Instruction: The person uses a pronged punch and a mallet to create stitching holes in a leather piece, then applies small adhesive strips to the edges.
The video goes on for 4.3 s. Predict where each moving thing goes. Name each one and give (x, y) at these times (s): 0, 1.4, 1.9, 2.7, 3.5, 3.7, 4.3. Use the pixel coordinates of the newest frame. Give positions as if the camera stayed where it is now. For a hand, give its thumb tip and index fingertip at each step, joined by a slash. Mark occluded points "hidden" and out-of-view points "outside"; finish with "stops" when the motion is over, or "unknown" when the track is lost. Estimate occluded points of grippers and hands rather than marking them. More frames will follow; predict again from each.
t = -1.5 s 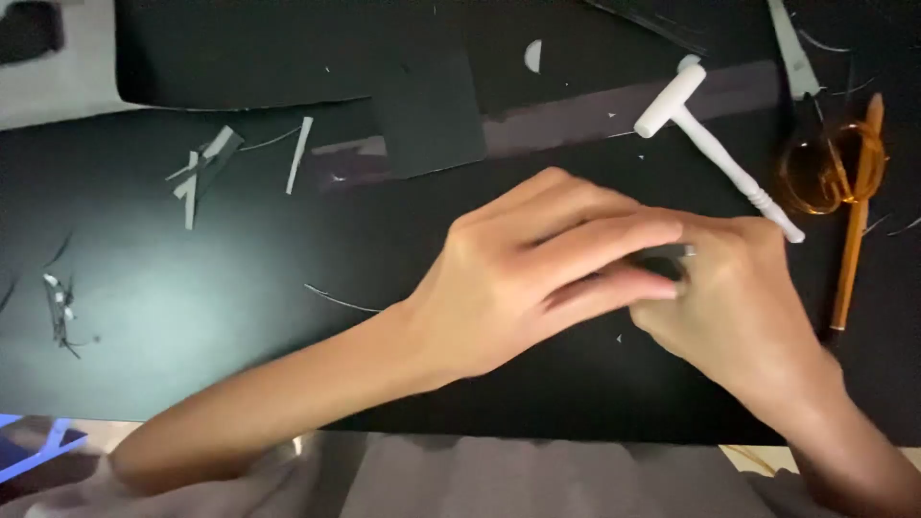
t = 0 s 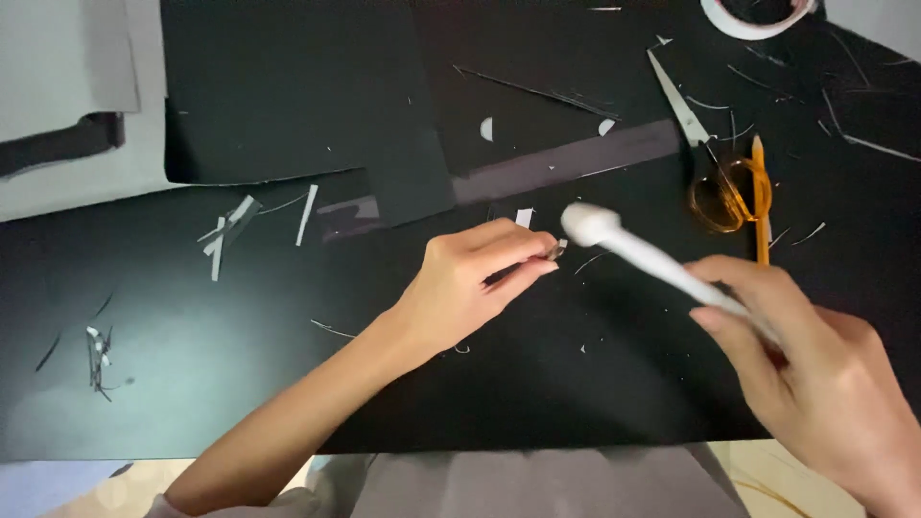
white mallet: (665, 268) (632, 254) (709, 128) outside (664, 37) (637, 83) (635, 95)
metal pronged punch: (557, 249) (553, 240) (547, 184) (541, 207) (550, 83) (555, 86) (560, 94)
translucent purple ruler: (504, 178) (504, 178) (504, 178) (538, 25) (539, 5) stops
small black leather piece with white patch: (530, 233) (530, 233) (530, 233) (520, 193) hidden hidden hidden
left hand: (549, 265)/(551, 254) (549, 258)/(552, 247) (546, 210)/(551, 195) (549, 220)/(552, 202) (554, 103)/(559, 84) (553, 106)/(559, 83) (561, 110)/(566, 82)
right hand: (706, 332)/(698, 277) (674, 320)/(660, 310) (731, 210)/(701, 222) (559, 40)/(555, 59) (699, 119)/(667, 128) (685, 159)/(665, 174) (679, 185)/(685, 186)

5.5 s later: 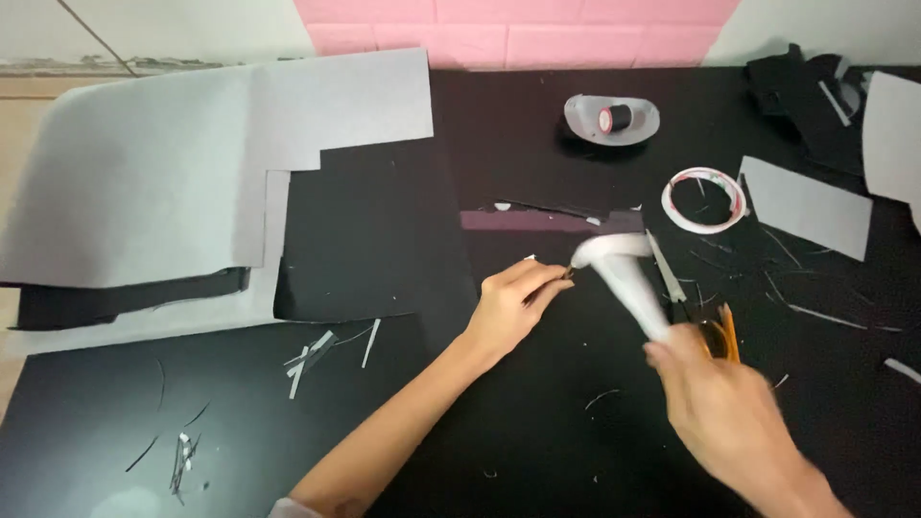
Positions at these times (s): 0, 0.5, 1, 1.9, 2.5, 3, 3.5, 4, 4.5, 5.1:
white mallet: (633, 291) (667, 286) (700, 281) (694, 284) (851, 265) (753, 261) (719, 261) (608, 249) (594, 243) (594, 243)
left hand: (565, 284)/(566, 271) (566, 290)/(565, 273) (562, 284)/(560, 273) (561, 283)/(561, 272) (563, 287)/(563, 273) (561, 286)/(559, 272) (563, 287)/(562, 275) (561, 279)/(561, 275) (537, 292)/(544, 287) (530, 315)/(544, 300)
right hand: (707, 365)/(703, 366) (780, 411)/(769, 391) (776, 373)/(745, 364) (719, 389)/(712, 390) (786, 365)/(798, 390) (749, 337)/(744, 368) (720, 351)/(712, 340) (627, 279)/(645, 271) (555, 287)/(553, 279) (562, 280)/(558, 273)

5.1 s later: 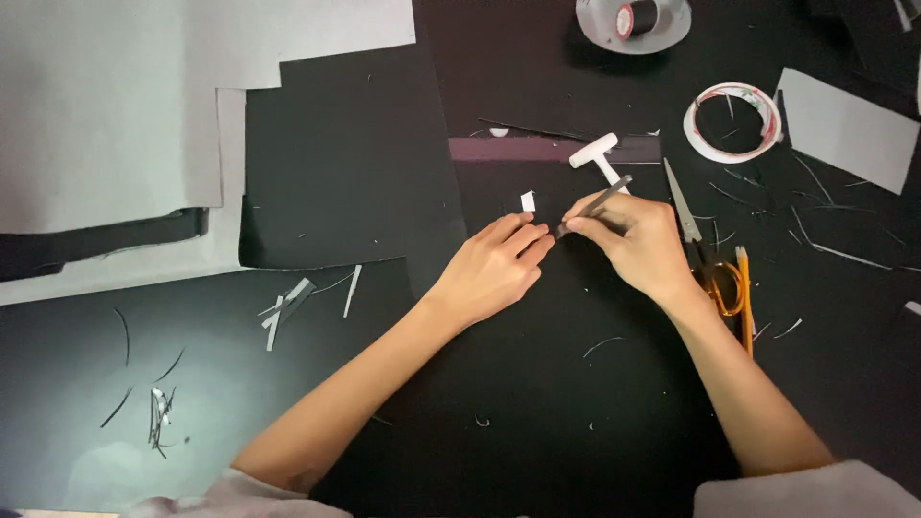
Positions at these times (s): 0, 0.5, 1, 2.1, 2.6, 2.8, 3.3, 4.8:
metal pronged punch: (596, 203) (610, 209) (605, 215) (599, 217) (599, 221) (598, 216) (592, 209) (565, 199)
left hand: (533, 256)/(549, 239) (528, 260)/(548, 241) (530, 261)/(548, 243) (528, 261)/(547, 242) (529, 261)/(548, 242) (529, 260)/(547, 242) (529, 261)/(547, 242) (565, 207)/(571, 194)
right hand: (571, 217)/(567, 208) (573, 218)/(580, 206) (573, 222)/(577, 212) (573, 219)/(572, 209) (572, 221)/(568, 212) (571, 220)/(568, 212) (569, 220)/(566, 215) (636, 215)/(647, 207)

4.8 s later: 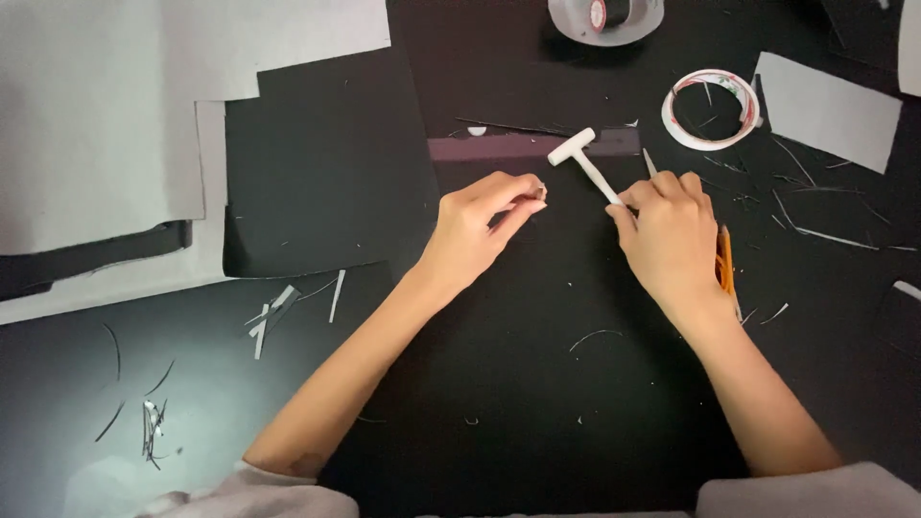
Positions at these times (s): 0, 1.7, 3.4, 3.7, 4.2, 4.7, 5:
white mallet: (599, 180) (804, 137) (614, 208) (611, 213) (586, 174) (567, 173) (567, 173)
metal pronged punch: (540, 194) (545, 190) (543, 196) (542, 189) (545, 194) (552, 200) (568, 196)
left hand: (540, 202)/(545, 190) (540, 212)/(539, 202) (538, 213)/(537, 206) (538, 215)/(538, 206) (540, 212)/(539, 206) (526, 234)/(528, 227) (526, 252)/(527, 236)
right hand: (616, 207)/(627, 199) (847, 259)/(795, 253) (752, 270)/(751, 242) (666, 278)/(676, 280) (603, 205)/(619, 182) (535, 216)/(535, 207) (543, 213)/(541, 207)

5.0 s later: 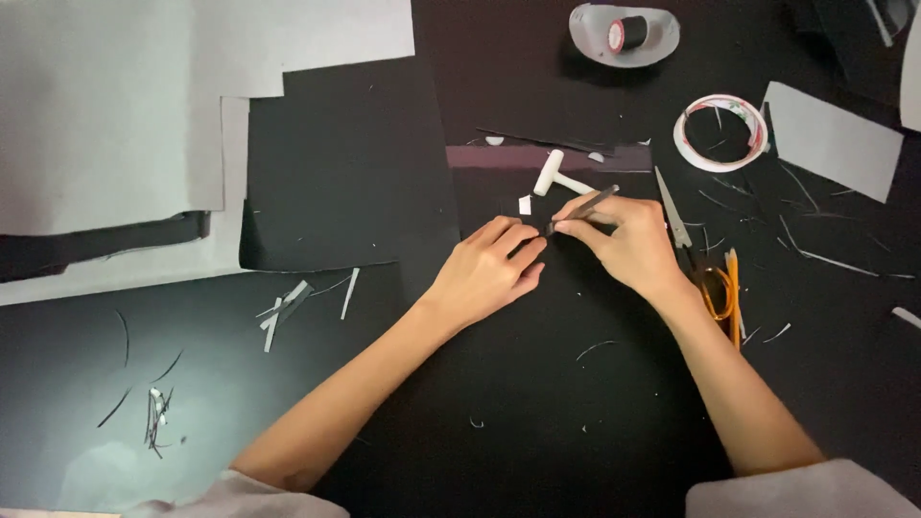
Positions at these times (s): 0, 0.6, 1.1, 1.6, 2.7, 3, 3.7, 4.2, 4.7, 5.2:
metal pronged punch: (584, 207) (595, 211) (600, 218) (597, 221) (597, 220) (597, 221) (595, 221) (586, 213) (563, 202) (544, 195)
left hand: (539, 261)/(541, 245) (532, 267)/(542, 244) (529, 270)/(540, 246) (529, 262)/(540, 243) (531, 263)/(541, 243) (527, 265)/(540, 245) (524, 263)/(539, 243) (523, 258)/(539, 243) (562, 209)/(564, 191) (548, 203)/(551, 198)
right hand: (558, 222)/(557, 217) (563, 220)/(568, 209) (564, 220)/(564, 211) (562, 224)/(564, 218) (563, 221)/(563, 218) (562, 221)/(564, 217) (562, 219)/(562, 216) (558, 218)/(560, 217) (562, 219)/(558, 221) (607, 206)/(597, 179)

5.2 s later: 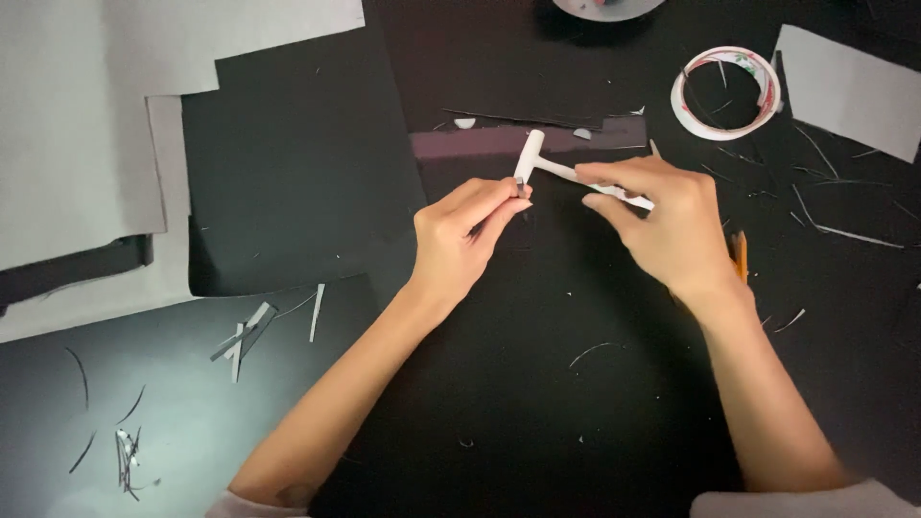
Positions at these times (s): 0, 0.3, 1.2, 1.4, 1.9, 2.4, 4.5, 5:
white mallet: (573, 174) (573, 174) (573, 174) (573, 174) (573, 174) (624, 149) (650, 165) (593, 206)
metal pronged punch: (520, 187) (530, 190) (543, 201) (530, 202) (547, 193) (539, 183) (543, 184) (537, 195)
left hand: (524, 197)/(528, 190) (530, 201)/(534, 193) (500, 189)/(507, 171) (536, 210)/(541, 184) (544, 206)/(545, 200) (540, 208)/(540, 197) stops
right hand: (593, 193)/(579, 165) (594, 183)/(582, 159) (541, 197)/(537, 191) (539, 201)/(530, 195) (606, 206)/(627, 145) (670, 197)/(677, 171) (801, 279)/(810, 282) (649, 281)/(649, 274)

